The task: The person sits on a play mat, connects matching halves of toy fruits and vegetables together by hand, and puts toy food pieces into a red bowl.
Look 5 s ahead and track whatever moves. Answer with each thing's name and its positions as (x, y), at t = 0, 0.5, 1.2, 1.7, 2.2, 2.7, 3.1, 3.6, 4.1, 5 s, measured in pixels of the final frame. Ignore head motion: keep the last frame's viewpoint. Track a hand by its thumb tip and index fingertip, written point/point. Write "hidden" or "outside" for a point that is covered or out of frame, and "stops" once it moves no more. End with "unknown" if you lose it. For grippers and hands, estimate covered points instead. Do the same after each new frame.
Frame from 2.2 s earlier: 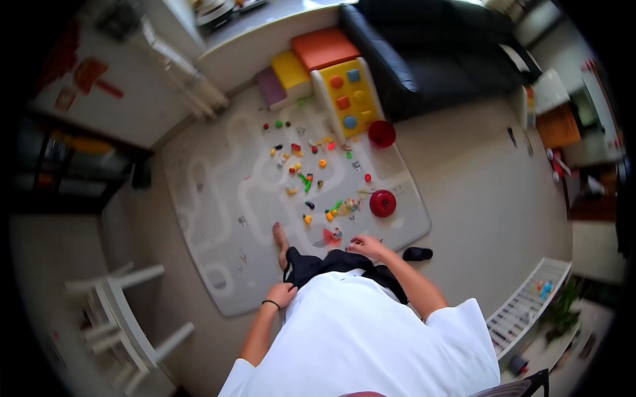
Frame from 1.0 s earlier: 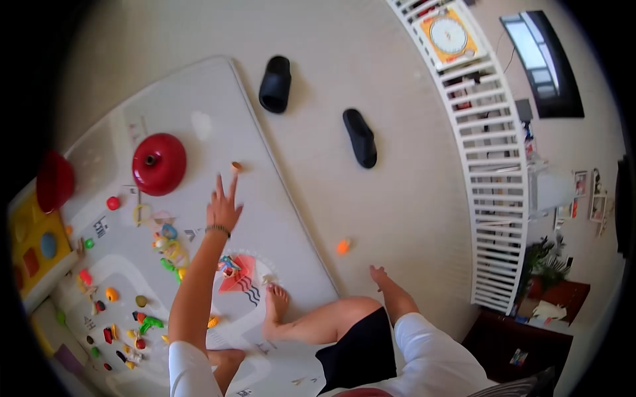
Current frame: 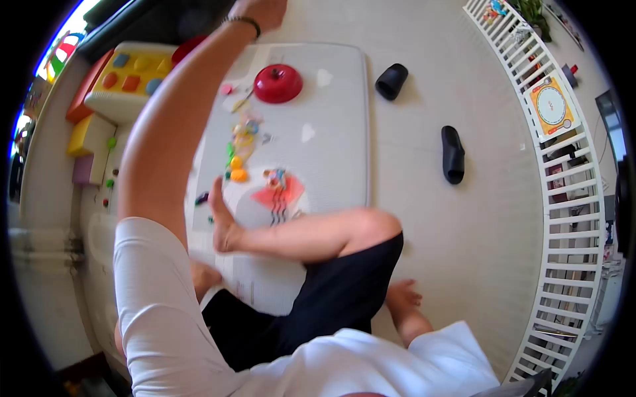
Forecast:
tan toy egg half: hidden hidden (150, 229) (160, 227) (163, 233) (150, 247) (144, 242) (165, 235) (172, 231) (129, 245)
orange toy fruit half: (395, 238) (394, 248) (319, 174) (294, 170) (294, 170) (294, 170) (294, 170) (294, 170) (293, 167) (183, 217)
white toy garlic half: hidden hidden hidden hidden (296, 152) (153, 243) (169, 230) (213, 235) stops
left hand: (281, 7)/(275, 6) (116, 204)/(105, 191) (159, 234)/(149, 222) (168, 231)/(161, 221) (173, 239)/(164, 224) (161, 253)/(152, 236) (156, 248)/(147, 233) (174, 239)/(165, 229) (178, 236)/(174, 225) (126, 253)/(132, 231)
right hand: (411, 278)/(421, 293) (392, 248)/(408, 238) (320, 178)/(324, 168) (293, 210)/(294, 204) (296, 152)/(296, 150) (159, 247)/(149, 238) (170, 237)/(163, 227) (204, 227)/(203, 212) (297, 173)/(296, 160) (205, 174)/(202, 180)

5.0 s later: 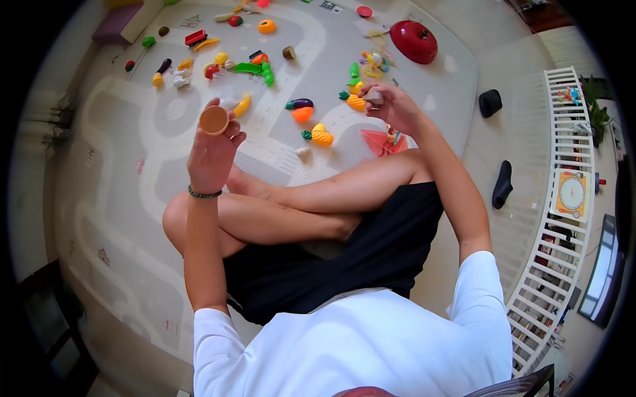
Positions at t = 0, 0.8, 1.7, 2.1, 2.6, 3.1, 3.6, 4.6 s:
tan toy egg half: (214, 120) hidden hidden hidden hidden (278, 140) stops
white toy garlic half: (303, 153) (303, 153) (341, 130) (345, 128) (341, 134) (341, 139) (333, 151) (225, 80)
white toy garlic half: (374, 96) (340, 126) (371, 129) (364, 131) (360, 136) (353, 138) (343, 147) hidden
left hand: (198, 132)/(218, 99) (277, 145)/(279, 140) (338, 129)/(332, 107) (345, 128)/(337, 127) (344, 134)/(338, 125) (327, 134)/(334, 130) (329, 154)/(332, 144) (225, 79)/(234, 71)
right hand: (378, 87)/(363, 90) (338, 124)/(337, 129) (370, 145)/(374, 121) (363, 146)/(373, 130) (361, 151)/(367, 134) (346, 153)/(351, 123) (340, 165)/(336, 134) (255, 84)/(249, 57)

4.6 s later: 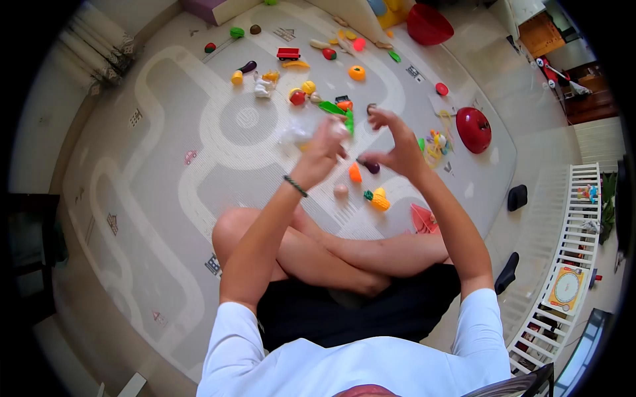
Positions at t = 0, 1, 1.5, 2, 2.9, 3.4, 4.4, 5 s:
white toy garlic half: (339, 129) (321, 140) (369, 192) (369, 194) (379, 205) (336, 163) (397, 138) (401, 142)
white toy garlic half: hidden (389, 160) (403, 204) (383, 191) (391, 210) (344, 170) (404, 141) (404, 142)
left hand: (343, 130)/(346, 122) (286, 114)/(337, 132) (358, 204)/(367, 171) (382, 213)/(375, 175) (402, 220)/(399, 199) (354, 170)/(352, 163) (415, 146)/(407, 136) (406, 145)/(411, 133)
right hand: (365, 146)/(370, 119) (385, 168)/(387, 142) (414, 212)/(393, 185) (389, 204)/(379, 173) (404, 223)/(394, 183) unknown

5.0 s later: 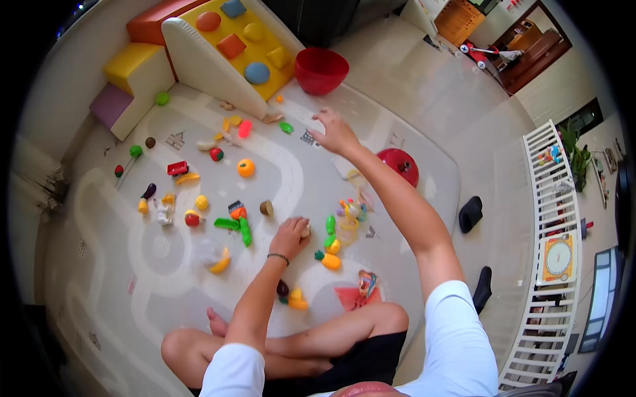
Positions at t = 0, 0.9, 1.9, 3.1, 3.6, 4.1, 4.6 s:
white toy garlic half: (304, 231) hidden hidden (163, 289) stops
white toy garlic half: (307, 231) hidden hidden (167, 288) stops
red bowl: (321, 70) (268, 228) (158, 279) stops
toy pineapple half: (296, 300) (296, 300) (294, 298) (297, 300) (297, 300) (302, 300) (300, 332)
toy pineapple half: (329, 260) (329, 260) (329, 260) (329, 260) (323, 258) (320, 261) (309, 305)
small yellow toy fruit piece: (333, 247) (333, 247) (333, 247) (333, 247) (327, 260) (320, 276) (312, 293)
left hand: (307, 236)/(308, 222) (292, 335)/(286, 325) (166, 274)/(161, 264) (257, 308)/(246, 293) (242, 297)/(239, 280) (295, 309)/(300, 297) (292, 333)/(304, 332)
right hand: (309, 131)/(312, 120) (292, 271)/(287, 267) (281, 330)/(273, 319) (377, 333)/(377, 324) (324, 272)/(327, 254) (317, 270)/(318, 269) (306, 303)/(302, 301)

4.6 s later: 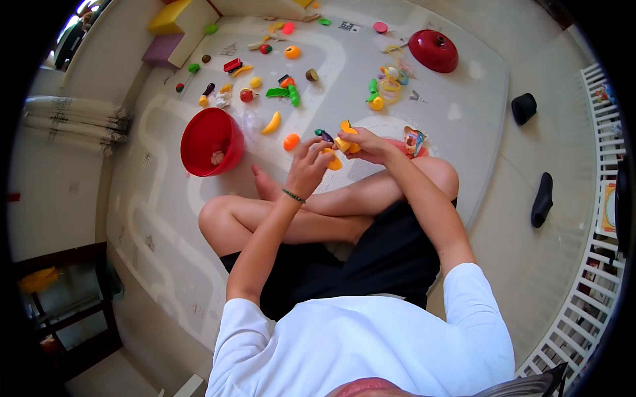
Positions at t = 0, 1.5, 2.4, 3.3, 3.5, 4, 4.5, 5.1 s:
toy pineapple half: (333, 160) (282, 186) (258, 168) (226, 160) stops
toy pineapple half: (346, 142) (290, 187) (263, 165) hidden hidden hidden hidden hidden
small yellow toy fruit piece: (347, 127) (355, 138) stops
green toy pea pod half: (294, 95) (294, 95) (294, 95) (294, 95) (294, 95) (287, 90) (294, 85) (325, 120)
green toy pea pod half: (277, 93) (277, 93) (277, 93) (277, 93) (277, 93) (284, 82) (283, 87) (304, 134)
left hand: (324, 162)/(334, 154) (288, 208)/(269, 166) (264, 179)/(251, 155) (242, 128)/(229, 114) (262, 122)/(251, 101) (290, 99)/(280, 96) (292, 91)/(282, 82) (322, 142)/(319, 141)
right hand: (339, 131)/(338, 137) (287, 198)/(279, 168) (299, 188)/(297, 156) (318, 190)/(318, 178) (318, 189)/(319, 177) (317, 186)/(320, 177) (316, 187)/(319, 178) (332, 126)/(327, 115)

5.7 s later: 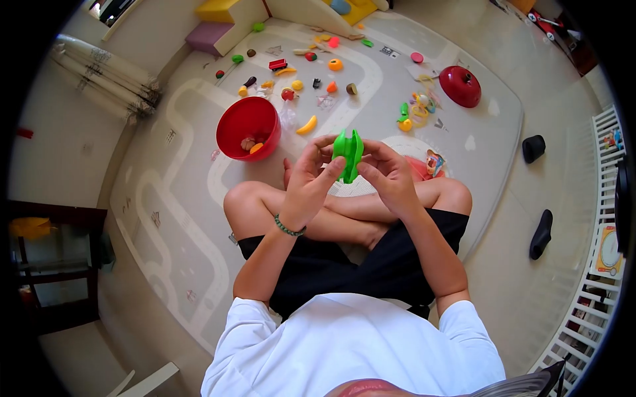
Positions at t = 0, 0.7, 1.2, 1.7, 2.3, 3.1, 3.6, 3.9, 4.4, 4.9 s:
green toy pea pod half: (354, 156) (346, 159) (347, 165) (358, 181) (251, 120) (264, 127) stops
green toy pea pod half: (341, 154) (339, 158) (341, 163) (352, 183) (246, 123) (260, 128) stops
small green toy vegetable half: (402, 118) (402, 118) (402, 118) (402, 118) (402, 118) (402, 118) (403, 116) (401, 121) (394, 134) (383, 155)
small green toy vegetable half: (403, 108) (403, 108) (403, 108) (403, 108) (403, 108) (403, 108) (403, 108) (403, 108) (397, 103) (397, 145)
left hand: (339, 159)/(340, 139) (340, 167)/(340, 153) (344, 175)/(349, 160) (352, 196)/(349, 177) (247, 130)/(245, 123) (254, 120)/(252, 112) (412, 120)/(399, 113) (399, 112)/(391, 111) (405, 108)/(396, 103) (391, 155)/(389, 146)
right hand: (359, 168)/(353, 142) (347, 176)/(346, 146) (347, 181)/(347, 151) (354, 189)/(353, 178) (383, 173)/(384, 161) (380, 171)/(381, 164) (382, 166)/(383, 161) (385, 158)/(385, 156) (387, 154)/(387, 153) (400, 152)/(401, 130)

